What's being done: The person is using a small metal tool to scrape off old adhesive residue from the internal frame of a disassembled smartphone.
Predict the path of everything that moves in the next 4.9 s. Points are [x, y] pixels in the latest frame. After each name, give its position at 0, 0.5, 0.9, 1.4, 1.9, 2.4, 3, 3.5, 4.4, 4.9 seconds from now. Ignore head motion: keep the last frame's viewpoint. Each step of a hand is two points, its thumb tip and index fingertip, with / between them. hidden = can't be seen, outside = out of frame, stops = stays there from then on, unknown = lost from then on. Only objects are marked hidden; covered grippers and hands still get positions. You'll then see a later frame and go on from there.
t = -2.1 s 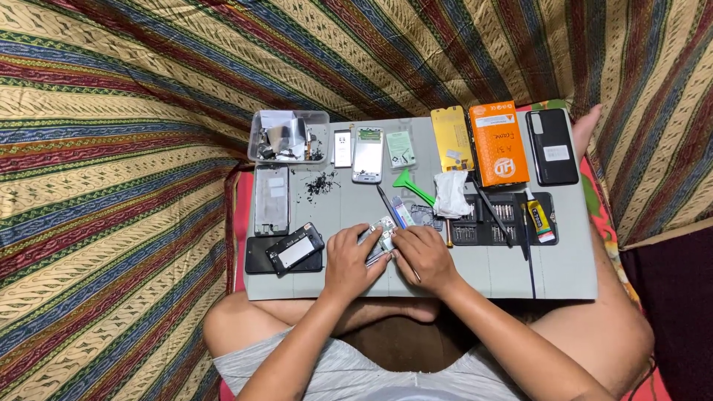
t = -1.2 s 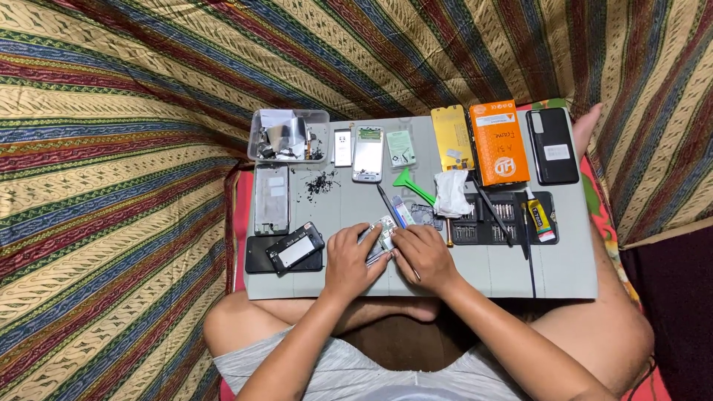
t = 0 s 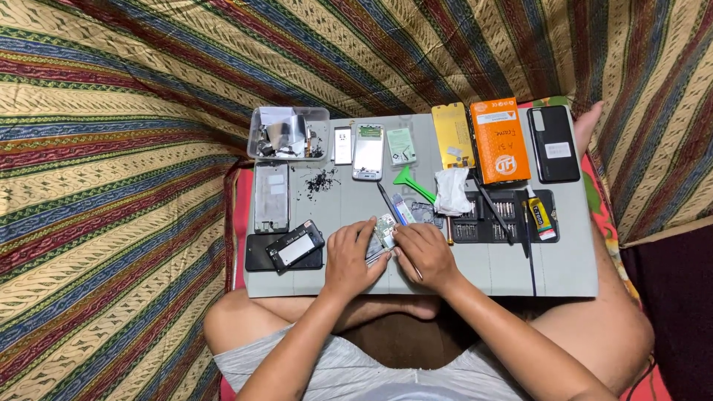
disassembled smartphone with exposed internal frame: [378, 239] [365, 232] [371, 232] [372, 230] [373, 227] [371, 212] [371, 230] stops
left hand: [388, 253]/[376, 219] [378, 237]/[351, 203] [377, 236]/[353, 203] [377, 269]/[365, 199] [378, 262]/[373, 193] [380, 251]/[367, 179] [385, 260]/[380, 212] [380, 238]/[381, 218] stops

